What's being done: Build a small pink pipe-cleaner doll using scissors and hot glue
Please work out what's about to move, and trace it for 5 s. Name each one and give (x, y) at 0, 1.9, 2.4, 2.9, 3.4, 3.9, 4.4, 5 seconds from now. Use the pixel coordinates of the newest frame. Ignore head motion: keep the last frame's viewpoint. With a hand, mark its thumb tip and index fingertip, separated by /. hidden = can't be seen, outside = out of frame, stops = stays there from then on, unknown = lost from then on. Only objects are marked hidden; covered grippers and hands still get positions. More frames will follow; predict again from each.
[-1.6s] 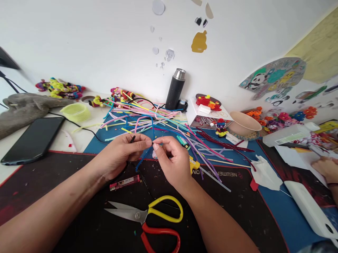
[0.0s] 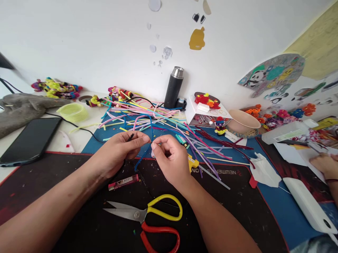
black pipe cleaner: (125, 162) (97, 144) (78, 136) (84, 135) (87, 137) (90, 138) (93, 139) (94, 140)
left hand: (155, 140)/(144, 146) (119, 111)/(104, 121) (86, 96)/(67, 107) (94, 101)/(83, 109) (100, 102)/(87, 111) (103, 105)/(88, 114) (105, 108)/(94, 114) (108, 109)/(98, 115)
right hand: (152, 143)/(154, 145) (140, 143)/(140, 146) (128, 149)/(127, 152) (145, 144)/(144, 147) stops

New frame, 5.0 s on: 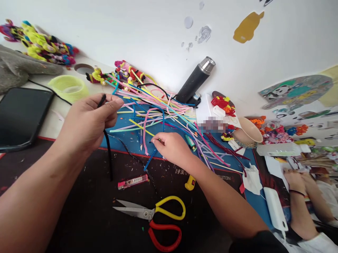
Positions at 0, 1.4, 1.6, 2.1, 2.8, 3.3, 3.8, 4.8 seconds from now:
black pipe cleaner: (107, 139) (110, 139) (111, 139) (111, 140) (111, 140) (112, 141) (109, 146) (143, 143)
left hand: (124, 101)/(112, 108) (130, 103)/(119, 110) (130, 104)/(120, 110) (132, 105)/(122, 110) (132, 106)/(123, 110) (130, 107)/(123, 110) (132, 108)/(128, 112) (151, 135)/(151, 128)
right hand: (155, 141)/(152, 145) (153, 140)/(147, 142) (154, 140)/(150, 143) (154, 140)/(149, 143) (155, 140)/(149, 143) (156, 140)/(151, 143) (160, 138)/(153, 139) (162, 152)/(158, 147)

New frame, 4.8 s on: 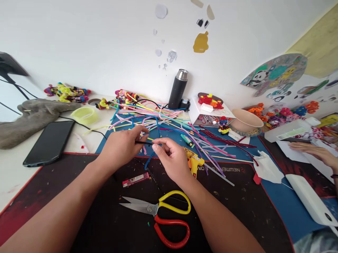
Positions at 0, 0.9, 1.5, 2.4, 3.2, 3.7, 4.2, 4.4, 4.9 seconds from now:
black pipe cleaner: (138, 142) (140, 142) (140, 144) (102, 137) (100, 131) (92, 141) (93, 140) (94, 144) (94, 132)
left hand: (145, 135)/(146, 131) (158, 144)/(157, 147) (159, 144)/(158, 148) (156, 145)/(154, 147) (162, 142)/(158, 145) (162, 139)/(156, 142) (161, 141)/(155, 142) (161, 142)/(156, 142) (160, 143)/(159, 147)
right hand: (153, 144)/(151, 144) (162, 141)/(161, 144) (161, 141)/(161, 142) (162, 144)/(162, 146) (160, 146)/(161, 148) (160, 144)/(161, 144) (162, 142)/(162, 144) (162, 143)/(163, 145) (162, 149)/(163, 152)

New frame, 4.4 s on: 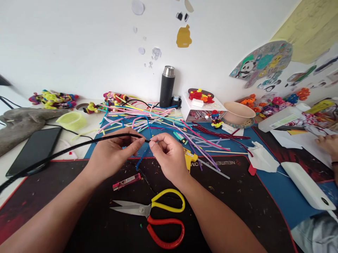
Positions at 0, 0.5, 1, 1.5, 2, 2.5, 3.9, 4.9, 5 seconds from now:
black pipe cleaner: (71, 148) (71, 135) (78, 123) (76, 130) (83, 110) (75, 157) (78, 134) (75, 145) (73, 143)
left hand: (147, 140)/(143, 141) (147, 142)/(147, 146) (149, 138)/(143, 145) (150, 141)/(146, 144) (145, 141)/(143, 145) (147, 141)/(144, 141) (151, 143)/(147, 147) (148, 141)/(144, 142) (146, 139)/(142, 140)
right hand: (149, 142)/(151, 144) (150, 148)/(151, 151) (147, 144)/(148, 147) (149, 146)/(150, 149) (148, 148)/(148, 149) (149, 141)/(151, 144) (148, 149)/(149, 150) (146, 143)/(149, 146) (147, 144)/(149, 147)

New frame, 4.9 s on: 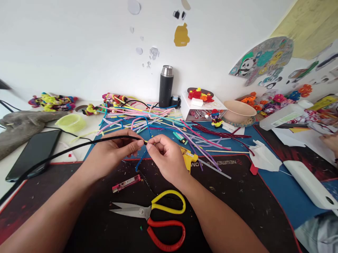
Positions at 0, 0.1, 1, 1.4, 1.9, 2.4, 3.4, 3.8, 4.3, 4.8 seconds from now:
black pipe cleaner: (71, 148) (69, 146) (70, 143) (48, 160) (55, 153) (51, 148) (45, 148) (49, 148) (55, 144) (55, 143)
red lighter: (126, 184) (126, 184) (126, 184) (126, 184) (123, 185) (125, 169) (154, 131) (148, 138) (142, 148) (139, 149)
left hand: (146, 142)/(143, 143) (145, 141)/(141, 141) (142, 142)/(142, 143) (139, 138)/(137, 138) (136, 132)/(130, 134) (131, 127)/(126, 129) (126, 125)/(124, 127) (130, 127)/(127, 130) (135, 131)/(130, 133) (135, 131)/(130, 133)
right hand: (145, 145)/(148, 148) (146, 145)/(148, 148) (147, 147)/(149, 148) (144, 143)/(147, 147) (127, 185)/(131, 181) (119, 182)/(132, 180) (152, 128)/(153, 143) (142, 135)/(149, 148) (137, 142)/(150, 156) (140, 138)/(139, 156)

